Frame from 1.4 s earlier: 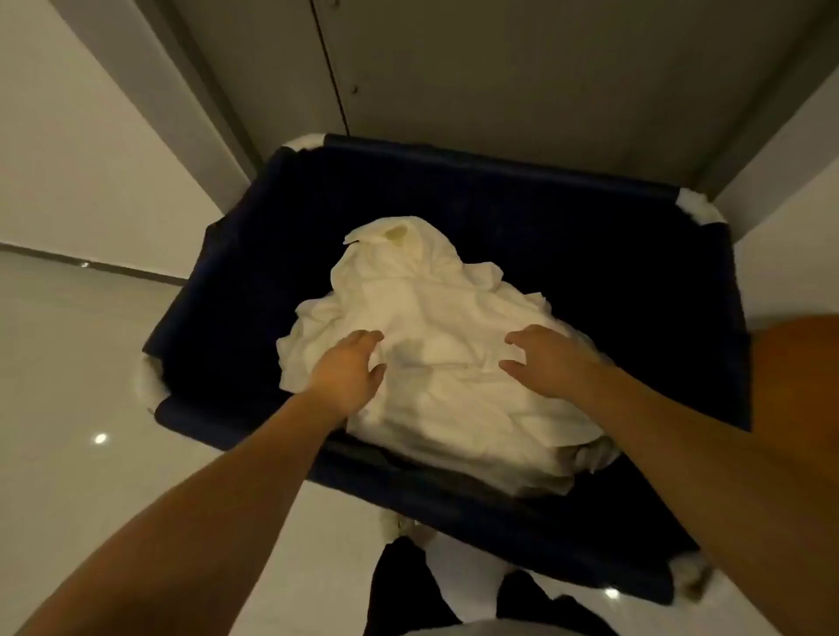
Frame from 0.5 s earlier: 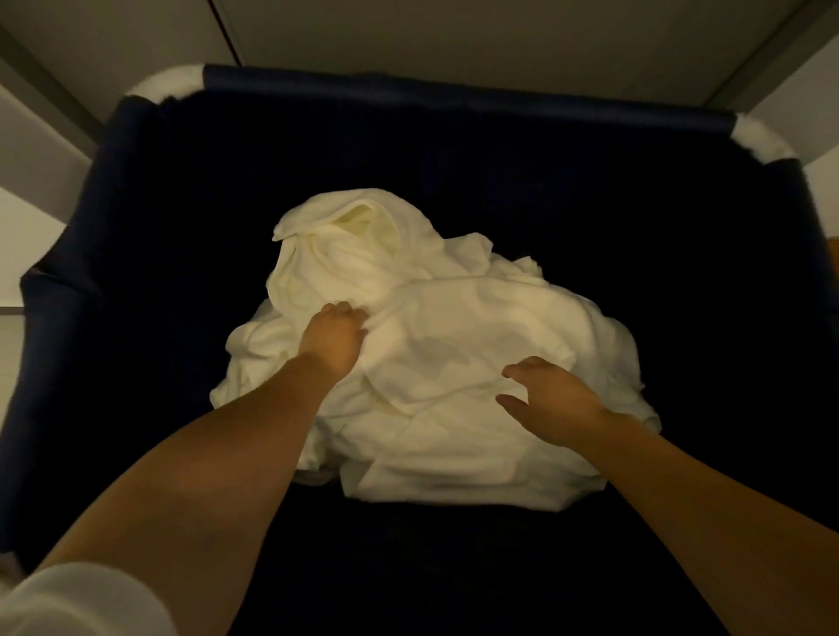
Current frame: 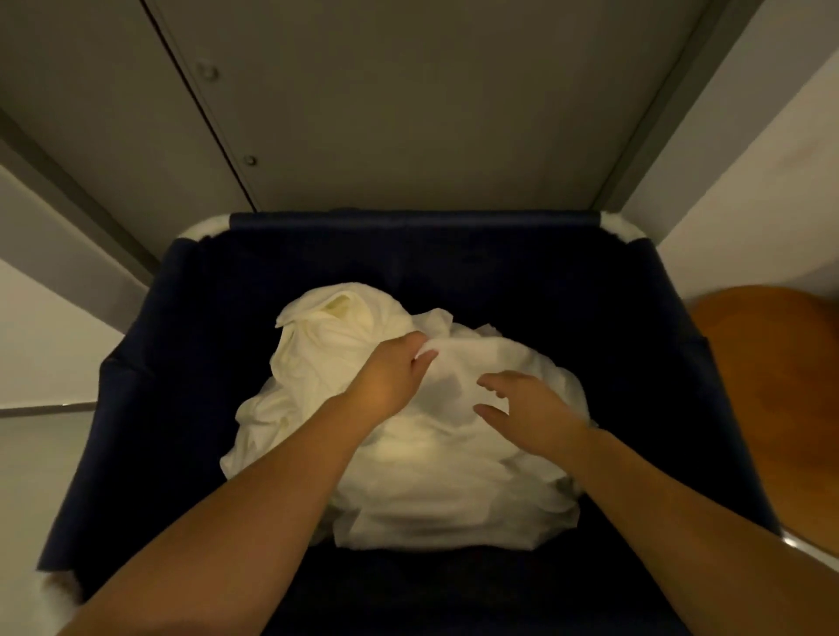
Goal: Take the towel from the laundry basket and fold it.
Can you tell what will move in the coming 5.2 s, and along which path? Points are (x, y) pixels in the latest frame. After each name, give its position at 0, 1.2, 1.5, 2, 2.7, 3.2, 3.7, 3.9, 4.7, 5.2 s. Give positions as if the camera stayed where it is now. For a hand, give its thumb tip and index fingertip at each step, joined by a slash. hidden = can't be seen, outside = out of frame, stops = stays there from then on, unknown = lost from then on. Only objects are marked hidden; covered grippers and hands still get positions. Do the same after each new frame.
white towel: (452, 413) (583, 395) (555, 364) (602, 386) (599, 344) (650, 355) (620, 362) (603, 349) (564, 370) (540, 372)
left hand: (431, 348)/(427, 354) (669, 276)/(677, 320) (656, 123)/(641, 138) (753, 127)/(728, 204) (648, 262)/(640, 286) (587, 136)/(576, 159) outside outside/(770, 178) outside (740, 122)/(746, 124)
right hand: (471, 406)/(475, 379) outside/(801, 232) outside/(828, 239) outside outside outside outside outside outside (832, 51)/(772, 123)

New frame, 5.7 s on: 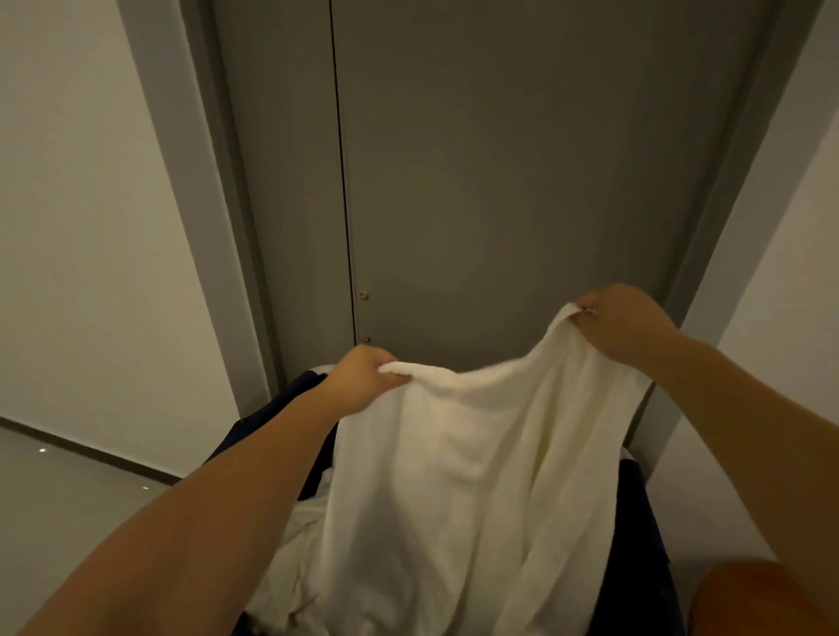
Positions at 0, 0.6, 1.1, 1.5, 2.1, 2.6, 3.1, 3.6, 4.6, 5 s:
white towel: (472, 492) (468, 514) (464, 506) (486, 458) (481, 544) (503, 538) (511, 537) (510, 541) (551, 378) (518, 451)
left hand: (410, 373)/(403, 382) (484, 359)/(485, 364) (445, 401)/(444, 380) (415, 393)/(404, 391) (469, 388)/(458, 405) (514, 392)/(498, 388) (520, 408)/(529, 381) (542, 415)/(526, 396) (510, 396)/(512, 379) (551, 328)/(542, 304)
right hand: (576, 314)/(571, 321) (465, 398)/(475, 407) (490, 361)/(496, 368) (597, 301)/(601, 312) (547, 396)/(548, 400) (535, 399)/(521, 395) (543, 401)/(535, 401) (543, 422)/(544, 421) (668, 145)/(654, 143) (548, 305)/(539, 306)

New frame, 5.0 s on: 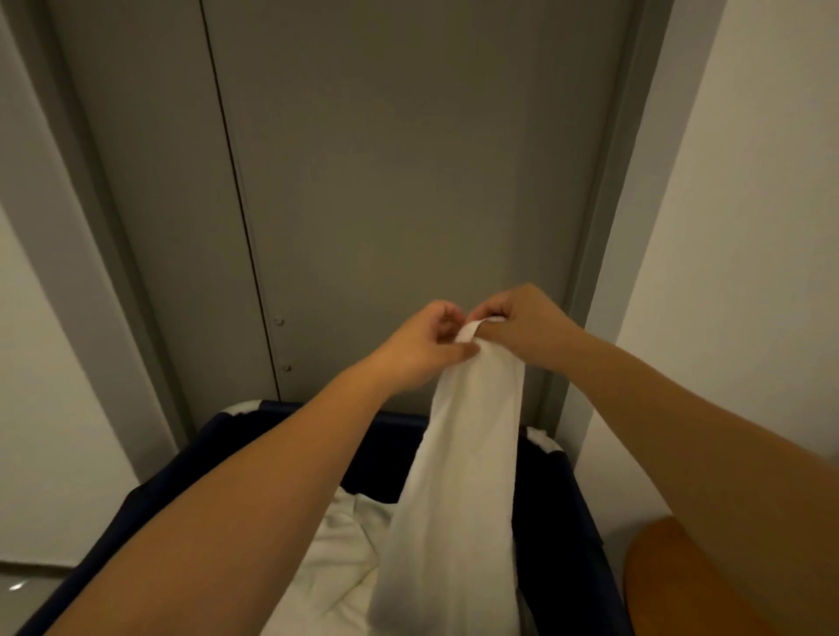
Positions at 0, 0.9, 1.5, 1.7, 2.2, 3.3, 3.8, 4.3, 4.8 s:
white towel: (459, 485) (478, 501) (472, 493) (474, 493) (445, 467) (418, 402) (411, 419) (403, 429) (434, 475)
left hand: (477, 350)/(465, 326) (482, 335)/(495, 337) (480, 344)/(483, 343) (485, 337)/(485, 338) (456, 275)/(446, 273) (342, 177)/(331, 176) (362, 182)/(352, 168) (296, 185)/(307, 194) (325, 264)/(349, 265)
right hand: (472, 327)/(462, 329) (516, 353)/(511, 356) (487, 350)/(478, 344) (484, 355)/(477, 346) (452, 387)/(459, 392) (474, 335)/(483, 338) (465, 427)/(473, 434) (473, 410)/(482, 423) (484, 362)/(483, 360)

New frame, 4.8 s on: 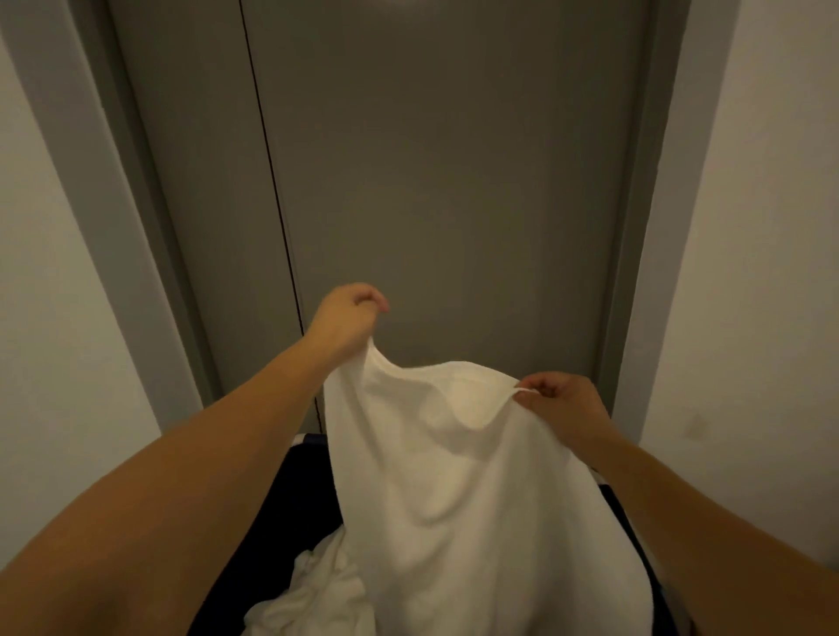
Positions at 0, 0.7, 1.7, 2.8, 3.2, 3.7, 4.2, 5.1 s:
white towel: (472, 505) (466, 528) (414, 446) (416, 550) (397, 612) (401, 630) (408, 635) (477, 468)
left hand: (365, 307)/(386, 306) (475, 405)/(469, 400) (370, 258)/(365, 264) (324, 394)/(308, 419) (382, 494)/(368, 509) (419, 528)/(409, 526) (420, 531)/(423, 527) (437, 449)/(433, 418)
right hand: (516, 392)/(515, 391) (483, 401)/(482, 398) (483, 473)/(509, 481) (551, 486)/(549, 491) (466, 536)/(472, 531) (427, 541)/(431, 528) (423, 548)/(435, 533) (499, 327)/(489, 319)

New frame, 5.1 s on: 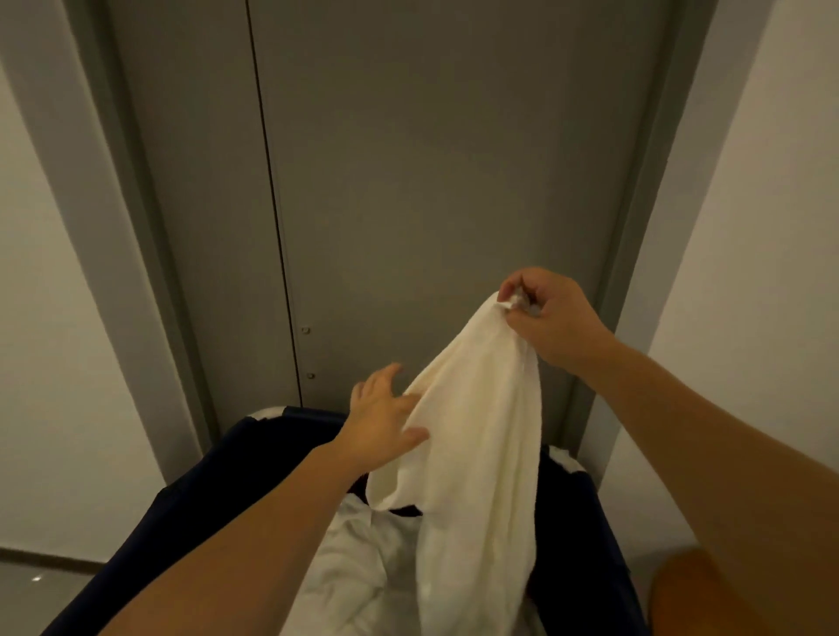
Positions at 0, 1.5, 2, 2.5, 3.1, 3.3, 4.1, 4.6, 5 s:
white towel: (475, 452) (450, 413) (454, 428) (462, 377) (588, 369) (681, 359) outside outside outside
left hand: (429, 430)/(425, 399) (329, 265)/(326, 271) (342, 263)/(341, 269) (346, 220)/(339, 206) (458, 75)/(455, 31) (563, 5)/outside outside outside outside
right hand: (506, 309)/(498, 300) (611, 296)/(605, 288) (604, 285)/(593, 272) (626, 242)/(617, 231) outside outside outside outside outside

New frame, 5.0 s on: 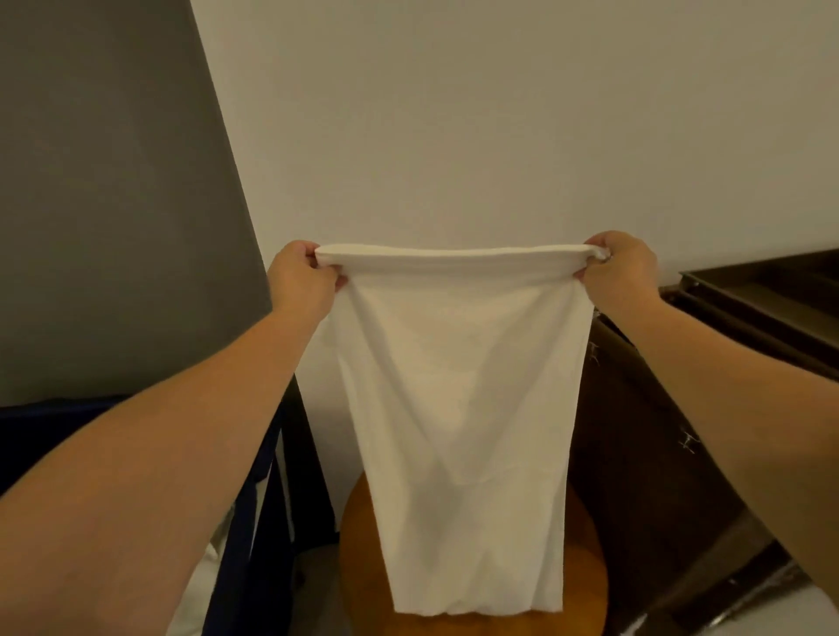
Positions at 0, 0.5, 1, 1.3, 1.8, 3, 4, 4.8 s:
white towel: (465, 426) (446, 423) (450, 476) (450, 489) (445, 482) stops
left hand: (334, 265)/(328, 251) (367, 352)/(363, 347) (375, 535)/(387, 529) (393, 539)/(398, 538) (453, 524)/(432, 492) (444, 493)/(423, 472) (321, 470)/(299, 456) outside
right hand: (590, 260)/(581, 245) (512, 349)/(507, 345) (543, 511)/(529, 508) (534, 535)/(522, 533) (455, 532)/(465, 497) (455, 492)/(474, 467) (396, 409)/(393, 389) outside

